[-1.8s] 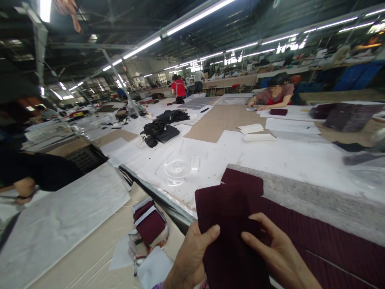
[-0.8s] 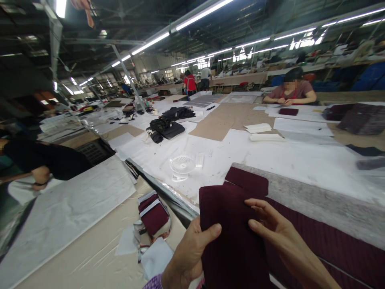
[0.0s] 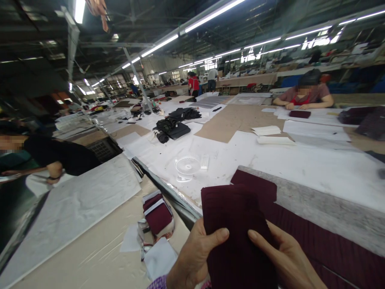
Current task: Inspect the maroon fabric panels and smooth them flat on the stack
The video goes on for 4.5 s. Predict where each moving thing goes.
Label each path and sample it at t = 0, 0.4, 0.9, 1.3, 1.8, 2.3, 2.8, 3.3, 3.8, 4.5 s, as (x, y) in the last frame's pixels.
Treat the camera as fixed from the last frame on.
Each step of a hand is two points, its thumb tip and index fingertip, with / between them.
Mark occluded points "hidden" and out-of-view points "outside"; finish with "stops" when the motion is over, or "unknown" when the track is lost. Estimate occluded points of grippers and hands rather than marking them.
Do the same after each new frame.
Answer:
bunch of maroon fabric panels: (237, 239) (236, 239) (232, 234) (232, 232) (233, 235) (226, 227) (229, 233) (225, 234) (227, 237) (226, 239)
left hand: (233, 231)/(235, 213) (229, 228)/(231, 210) (229, 226)/(230, 209) (226, 221)/(227, 206) (226, 228)/(229, 209) (219, 220)/(220, 203) (222, 226)/(226, 209) (218, 222)/(221, 209) (222, 230)/(224, 211) (221, 232)/(224, 212)
right hand: (247, 230)/(240, 220) (250, 221)/(248, 204) (245, 225)/(236, 214) (244, 223)/(238, 215) (244, 219)/(241, 208) (240, 218)/(242, 227) (240, 216)/(238, 199) (238, 227)/(229, 209) (236, 225)/(229, 210) (245, 218)/(243, 201)

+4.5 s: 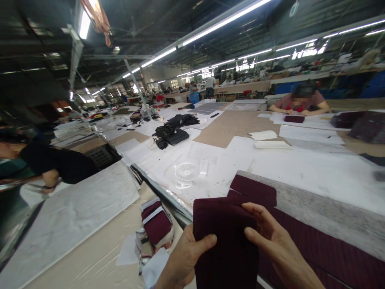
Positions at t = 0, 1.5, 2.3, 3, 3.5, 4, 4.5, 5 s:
bunch of maroon fabric panels: (226, 246) (221, 237) (226, 239) (225, 238) (224, 242) (223, 234) stops
left hand: (221, 238)/(223, 218) (214, 225)/(217, 212) (221, 231)/(222, 213) (221, 230)/(222, 215) (219, 234)/(223, 218) (210, 220)/(215, 210) (190, 206)/(206, 198) (191, 211)/(207, 200)
right hand: (244, 223)/(242, 206) (244, 222)/(243, 201) (236, 224)/(232, 211) (234, 220)/(232, 213) (240, 221)/(237, 207) (233, 224)/(226, 214) unknown

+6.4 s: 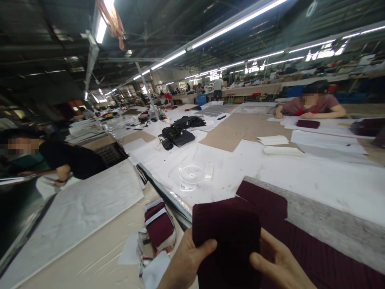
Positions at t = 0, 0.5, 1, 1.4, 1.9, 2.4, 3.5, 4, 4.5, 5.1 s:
bunch of maroon fabric panels: (228, 249) (231, 247) (230, 247) (230, 249) (233, 251) (244, 258) (311, 214) (287, 206) (282, 207) (280, 206)
left hand: (221, 241)/(223, 222) (196, 217)/(214, 209) (195, 213)/(213, 205) (196, 219)/(214, 208) (228, 249)/(224, 223) (236, 241)/(229, 217) (262, 210)/(265, 203) (261, 209)/(264, 202) (262, 208)/(261, 202) (261, 210)/(264, 200)
right hand: (250, 249)/(235, 221) (243, 240)/(234, 225) unknown

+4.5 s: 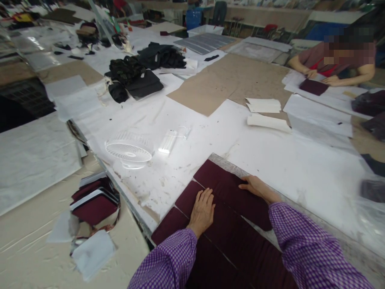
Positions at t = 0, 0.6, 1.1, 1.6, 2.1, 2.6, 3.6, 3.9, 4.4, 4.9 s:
left hand: (213, 205)/(215, 196) (211, 206)/(220, 195) (211, 206)/(219, 195) (211, 206)/(220, 196) (217, 204)/(221, 197) (228, 208)/(238, 202) (228, 207)/(238, 201) (229, 208)/(239, 204) (228, 208)/(239, 204) (236, 212)/(242, 203)
right hand: (238, 184)/(239, 184) (238, 185)/(240, 184) (239, 184)/(241, 181) (240, 185)/(243, 181) (241, 185)/(243, 181) (243, 184)/(246, 180) (248, 205)/(243, 198) (247, 208)/(243, 202) (249, 208)/(247, 201) (249, 211)/(248, 203)

